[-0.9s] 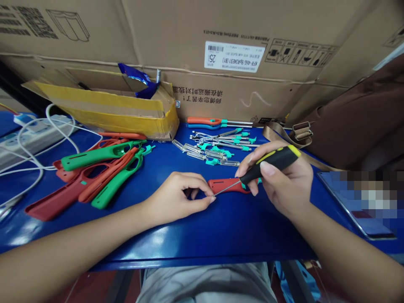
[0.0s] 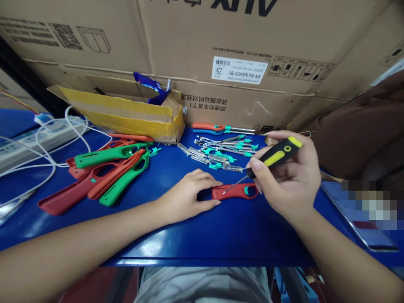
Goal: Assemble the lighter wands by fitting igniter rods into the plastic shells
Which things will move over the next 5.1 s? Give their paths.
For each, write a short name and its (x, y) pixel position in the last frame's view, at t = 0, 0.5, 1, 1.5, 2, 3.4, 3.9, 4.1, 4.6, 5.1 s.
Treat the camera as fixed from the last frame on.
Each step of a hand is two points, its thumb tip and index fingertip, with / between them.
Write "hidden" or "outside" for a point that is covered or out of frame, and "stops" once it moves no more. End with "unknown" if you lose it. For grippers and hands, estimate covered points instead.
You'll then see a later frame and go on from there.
black and yellow screwdriver: (265, 162) (255, 174) (253, 176) (250, 178) (240, 174) (241, 174) (246, 177) (239, 173) (246, 176) (243, 171)
right hand: (251, 161)/(268, 139) (238, 176)/(254, 154) (236, 179)/(252, 155) (232, 183)/(251, 157) (234, 186)/(240, 149) (240, 179)/(232, 150) (238, 181)/(233, 156) (244, 180)/(230, 153) (237, 184)/(232, 157) (247, 180)/(235, 146)

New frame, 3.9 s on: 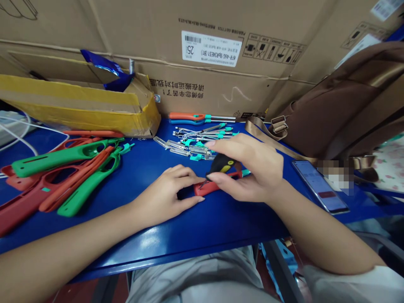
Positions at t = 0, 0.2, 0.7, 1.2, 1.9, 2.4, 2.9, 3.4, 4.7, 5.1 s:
black and yellow screwdriver: (220, 167) (211, 163) (219, 166) (216, 161) (220, 163) (212, 171) (209, 168) (219, 173) (221, 174) (211, 176)
red lighter wand: (215, 184) (217, 183) (214, 185) (218, 183) (215, 185) (219, 184) (218, 184) (210, 187) (209, 188) (204, 189)
right hand: (212, 172)/(204, 145) (219, 170)/(199, 143) (212, 175)/(203, 147) (221, 170)/(204, 135) (215, 166)/(206, 143) (220, 172)/(201, 152) (220, 170)/(197, 152) (206, 176)/(201, 163) (205, 176)/(200, 165) (200, 187)/(193, 162)

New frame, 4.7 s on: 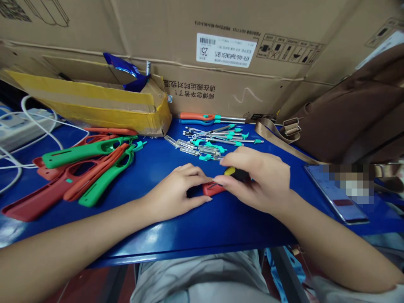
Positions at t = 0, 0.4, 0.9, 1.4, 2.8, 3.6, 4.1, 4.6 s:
black and yellow screwdriver: (234, 174) (225, 175) (226, 170) (221, 165) (221, 164) (259, 129) (262, 152) (269, 153)
red lighter wand: (218, 188) (213, 189) (216, 188) (223, 184) (222, 183) (226, 182) (222, 183) (216, 158)
left hand: (210, 198)/(215, 188) (211, 197)/(214, 188) (212, 198)/(214, 189) (213, 199)/(215, 188) (213, 198)/(215, 188) (200, 193)/(211, 180) (201, 186)/(204, 177) unknown
right hand: (218, 176)/(213, 164) (213, 186)/(207, 161) (216, 179)/(208, 154) (220, 175)/(208, 145) (223, 171)/(211, 148) (256, 126)/(268, 113) (264, 157)/(261, 152) (234, 144)/(229, 134)

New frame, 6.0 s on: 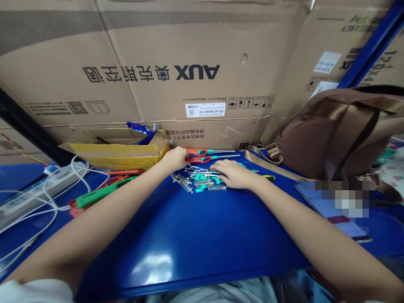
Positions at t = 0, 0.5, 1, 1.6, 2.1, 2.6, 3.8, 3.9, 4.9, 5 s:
green plastic shell half: hidden hidden hidden hidden hidden hidden (187, 208) (193, 210) (208, 210) (208, 208)
green plastic shell half: hidden hidden hidden hidden hidden hidden (190, 211) (197, 214) (214, 224) (215, 222)
right hand: (218, 177)/(210, 170) (218, 176)/(209, 170) (218, 176)/(209, 170) (218, 176)/(209, 170) (222, 171)/(217, 165) (228, 181)/(226, 175) (224, 178)/(223, 176) (224, 177)/(224, 176) (230, 166)/(228, 166) (232, 165)/(229, 164)

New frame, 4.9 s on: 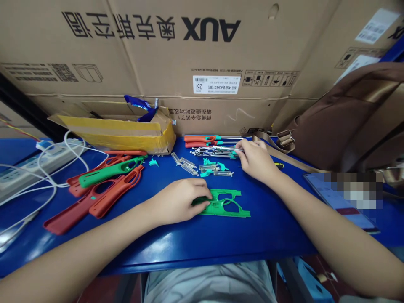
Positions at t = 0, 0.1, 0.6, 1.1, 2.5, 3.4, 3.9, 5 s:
green plastic shell half: (218, 195) (218, 193) (214, 182) stops
green plastic shell half: (221, 209) (221, 208) (215, 202) stops
metal igniter rod with wires: hidden hidden (231, 158) (242, 157) (249, 161) (230, 173) (226, 173) (221, 179)
left hand: (208, 203)/(212, 202) (208, 201)/(213, 199) (211, 188)/(213, 183) (226, 162)/(228, 156) (220, 154)/(217, 155) (202, 178)/(215, 181) (214, 205)/(216, 183) (206, 188)/(207, 185)
right hand: (238, 152)/(236, 152) (240, 150)/(238, 149) (243, 160)/(240, 160) (250, 160)/(251, 160) (258, 168)/(257, 168) (238, 176)/(240, 181) (232, 173)/(234, 177) (229, 179)/(232, 181)

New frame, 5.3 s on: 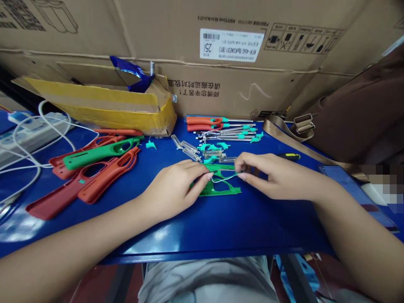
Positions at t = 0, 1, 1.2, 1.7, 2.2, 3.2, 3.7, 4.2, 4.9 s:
metal igniter rod with wires: (232, 174) (237, 186) (240, 183) (241, 179) (241, 186) (240, 183) (239, 194) (236, 195) (233, 190)
left hand: (211, 177)/(210, 181) (214, 181)/(214, 181) (213, 181)/(214, 181) (212, 179)/(211, 183) (213, 180)/(211, 186) (213, 181)/(212, 184) (214, 187)/(213, 188) (212, 186)/(211, 189) (208, 184)/(211, 186)
right hand: (242, 178)/(240, 177) (253, 189)/(254, 193) (254, 187)/(255, 189) (254, 185)/(255, 184) (255, 190)/(255, 194) (251, 189)/(251, 188) (251, 195)/(250, 200) (251, 195)/(253, 208) (237, 189)/(240, 191)

